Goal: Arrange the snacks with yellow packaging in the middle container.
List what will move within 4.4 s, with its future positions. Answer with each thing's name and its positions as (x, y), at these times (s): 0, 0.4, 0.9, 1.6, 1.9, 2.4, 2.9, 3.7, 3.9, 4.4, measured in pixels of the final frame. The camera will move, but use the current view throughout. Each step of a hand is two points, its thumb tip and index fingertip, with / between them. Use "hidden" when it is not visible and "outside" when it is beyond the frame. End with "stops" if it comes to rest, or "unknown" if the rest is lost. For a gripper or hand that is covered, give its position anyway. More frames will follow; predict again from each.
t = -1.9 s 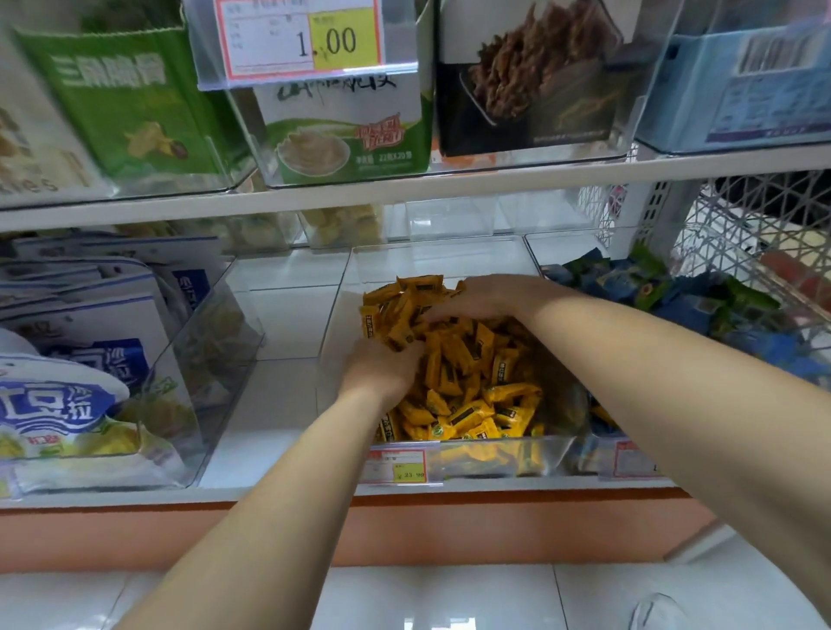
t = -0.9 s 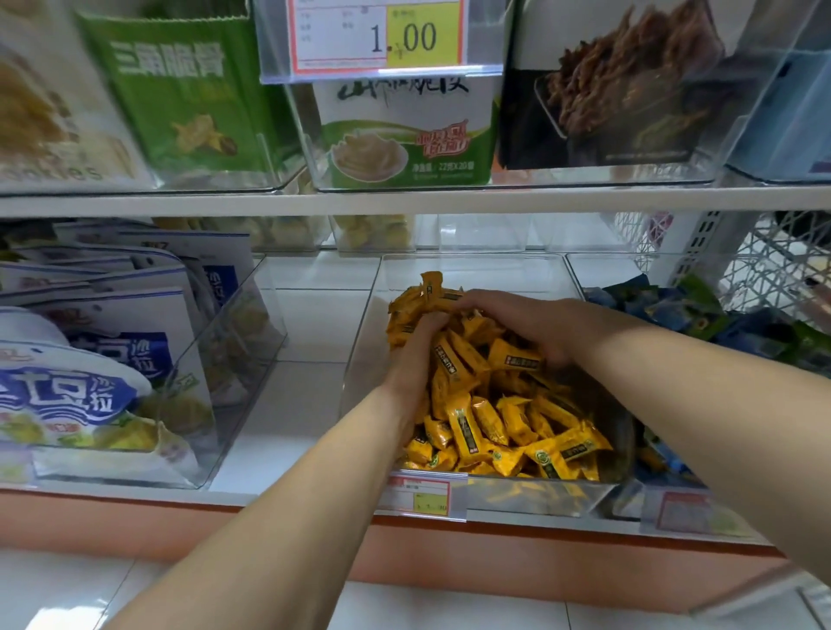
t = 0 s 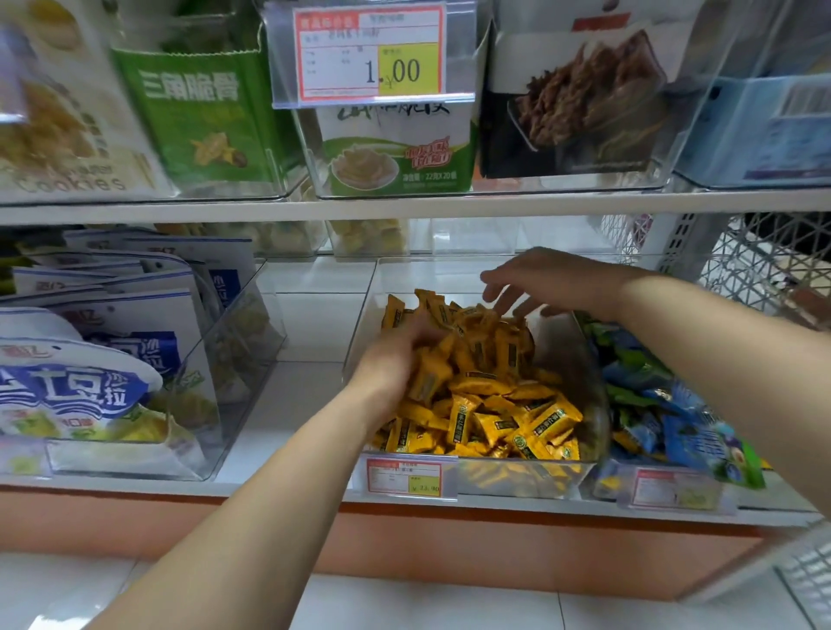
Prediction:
pile of yellow snack packets: (478, 387) (485, 384) (479, 389) (479, 370) (493, 388) (488, 391) (482, 382) (484, 390) (479, 401) (491, 399)
blue and green snack packet: hidden hidden hidden hidden hidden hidden hidden (451, 340) (459, 336) (502, 306)
left hand: (431, 313)/(457, 338) (447, 346)/(421, 344) (419, 307)/(417, 325) (430, 291)/(454, 298) (462, 330)/(458, 354) (463, 352)/(428, 350) (439, 300)/(459, 315) (454, 336)/(447, 330) (456, 333)/(450, 328) (466, 327)/(444, 295)
right hand: (477, 275)/(483, 303) (427, 291)/(436, 291) (405, 303)/(415, 333) (472, 274)/(477, 301) (478, 283)/(483, 306) (433, 319)/(460, 343) (426, 298)/(428, 323) (475, 303)/(467, 292) (478, 345)/(477, 295) (506, 309)/(504, 290)

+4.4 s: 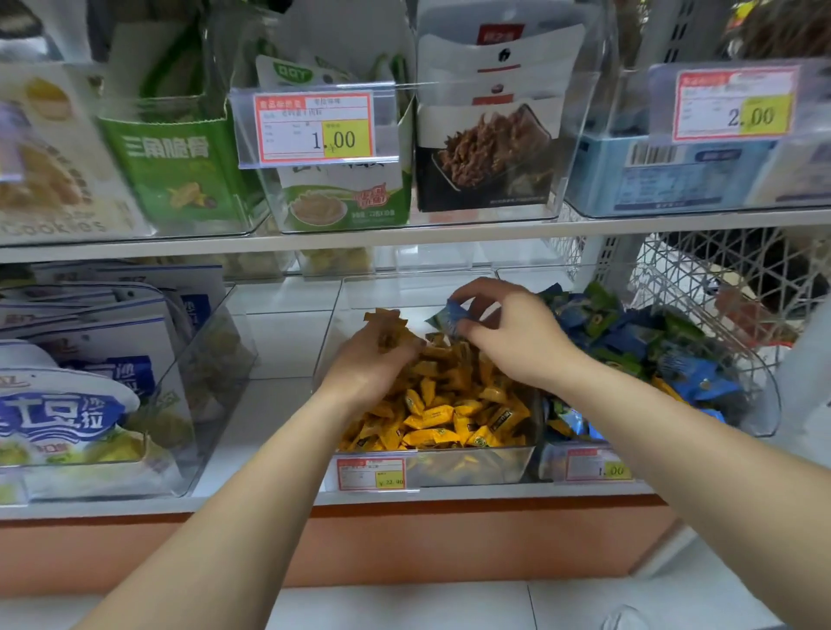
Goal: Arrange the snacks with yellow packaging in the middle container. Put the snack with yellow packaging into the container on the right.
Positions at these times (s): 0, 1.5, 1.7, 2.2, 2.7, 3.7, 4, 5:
pile of yellow snack packets: (439, 396) (408, 384) stops
pile of blue and green snack packets: (636, 353) (581, 337) (577, 337) (567, 332) (565, 337) stops
handful of yellow snack packets: hidden (667, 396) (663, 397) (664, 398) (710, 356) (601, 344) hidden hidden
single yellow snack packet: hidden hidden hidden (637, 413) (690, 407) outside outside outside
left hand: (421, 336)/(402, 309) (639, 387)/(624, 354) (650, 409)/(627, 372) (609, 378)/(596, 340) (642, 380)/(623, 338) (640, 355)/(611, 316) (462, 370)/(431, 326) outside/(554, 623)
right hand: (451, 319)/(448, 303) (662, 418)/(645, 367) (649, 428)/(638, 366) (657, 424)/(654, 379) (703, 379)/(701, 334) (635, 378)/(627, 368) (593, 419)/(582, 398) outside

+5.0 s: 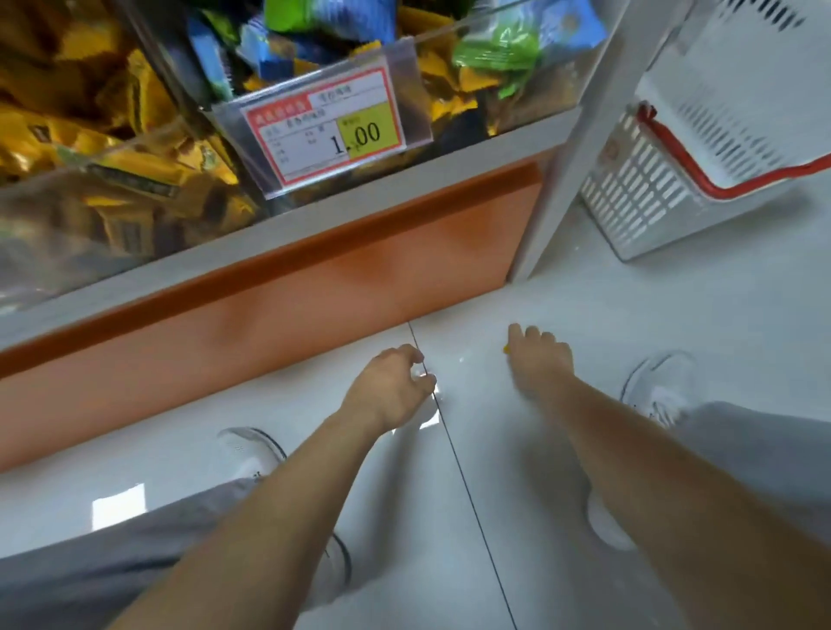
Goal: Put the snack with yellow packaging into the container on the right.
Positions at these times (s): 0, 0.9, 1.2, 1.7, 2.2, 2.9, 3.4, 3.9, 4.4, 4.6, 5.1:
pile of blue and green snack packets: (377, 26) (377, 26) (377, 26) outside outside outside outside stops
handful of yellow snack packets: hidden hidden hidden hidden hidden (394, 15) (384, 33) (385, 12) outside outside outside
blue and green snack packet: hidden hidden hidden hidden hidden hidden hidden (472, 12) outside outside outside
left hand: (430, 372)/(419, 353) outside outside (394, 24)/outside (452, 31)/outside (420, 100)/outside (433, 103)/outside (452, 70)/outside outside outside outside
right hand: (516, 354)/(520, 331) outside (401, 16)/outside outside outside outside/(407, 10) (422, 38)/(410, 40) (441, 69)/(403, 18) outside outside outside

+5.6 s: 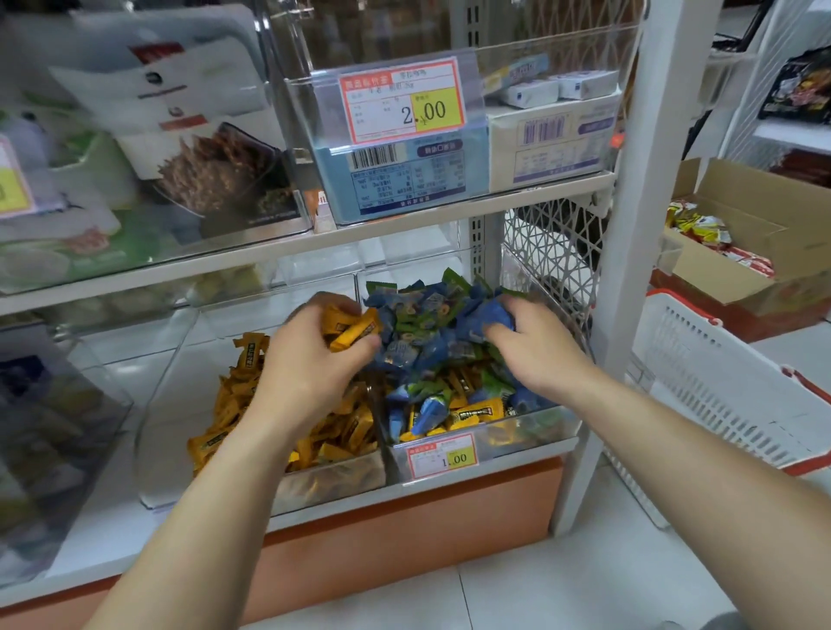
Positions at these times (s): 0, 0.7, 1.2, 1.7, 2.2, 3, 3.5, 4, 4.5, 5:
handful of yellow snack packets: (470, 416) (458, 417) (451, 415) (472, 411) (475, 413) (496, 388) (474, 380) (465, 359) (443, 342) (387, 357)
left hand: (379, 336)/(360, 312) (468, 424)/(460, 404) (439, 430)/(438, 424) (457, 458)/(445, 419) (473, 471)/(459, 431) (458, 443)/(448, 412) (450, 394)/(432, 387) (432, 357)/(446, 362) (395, 329)/(400, 330) (401, 334)/(411, 337)
right hand: (484, 321)/(481, 328) (465, 413)/(448, 396) (447, 425)/(455, 412) (469, 440)/(472, 429) (475, 457)/(471, 428) (480, 413)/(484, 393) (480, 394)/(488, 372) (459, 348)/(468, 351) (469, 339)/(466, 329) (403, 363)/(408, 346)

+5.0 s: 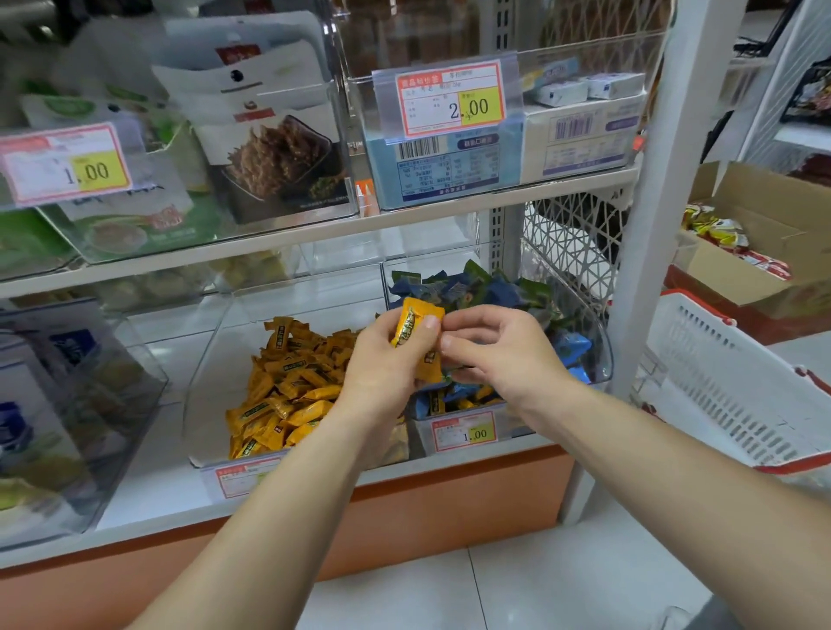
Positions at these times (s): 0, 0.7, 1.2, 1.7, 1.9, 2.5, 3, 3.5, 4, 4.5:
handful of yellow snack packets: hidden hidden hidden (508, 397) (501, 397) (482, 351) (377, 329) hidden hidden hidden
single yellow snack packet: hidden hidden hidden hidden hidden hidden (452, 399) (441, 407) (461, 390) (370, 363)
left hand: (435, 313)/(442, 317) (441, 367)/(436, 346) (511, 435)/(499, 370) (517, 443)/(498, 397) (514, 443)/(495, 398) (476, 326)/(484, 331) (388, 316)/(383, 309) (358, 372)/(345, 342) (450, 383)/(447, 353) (368, 361)/(361, 342)
right hand: (436, 340)/(440, 325) (487, 389)/(480, 389) (512, 416)/(489, 384) (526, 437)/(509, 409) (521, 423)/(502, 405) (512, 334)/(501, 321) (462, 336)/(459, 325) (461, 396)/(447, 390) (453, 400)/(449, 392) (546, 373)/(538, 372)

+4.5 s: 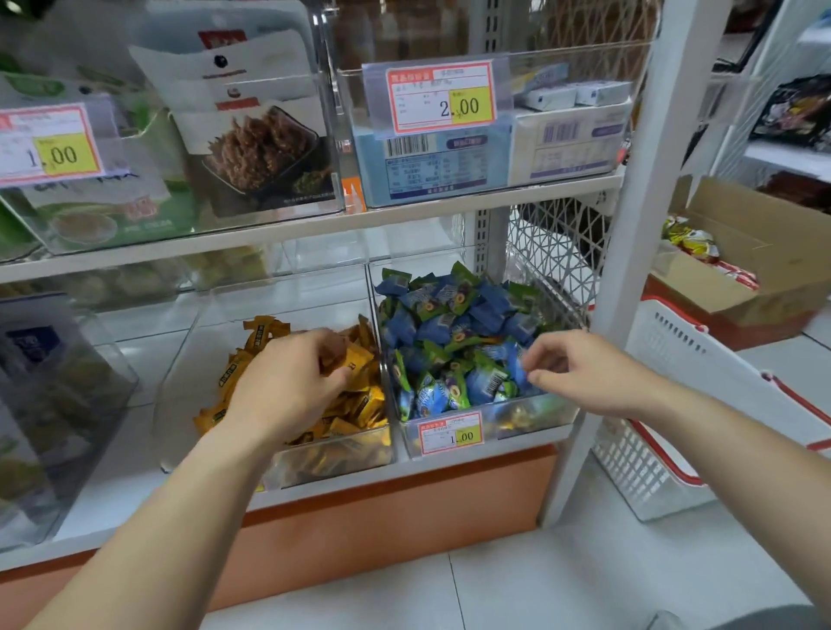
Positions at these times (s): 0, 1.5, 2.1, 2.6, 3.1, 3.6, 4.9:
pile of blue and green snack packets: (461, 338) (465, 321) stops
left hand: (351, 362)/(344, 343) (489, 408)/(469, 386) (476, 382)/(467, 355) (496, 378)/(500, 369) (524, 436)/(495, 393) (510, 425)/(494, 384) (516, 429)/(513, 394)
right hand: (529, 376)/(521, 375) (529, 363)/(515, 364) (540, 352)/(523, 345) (532, 414)/(485, 385) (541, 419)/(534, 400) (524, 420)/(499, 376) (517, 430)/(502, 409)

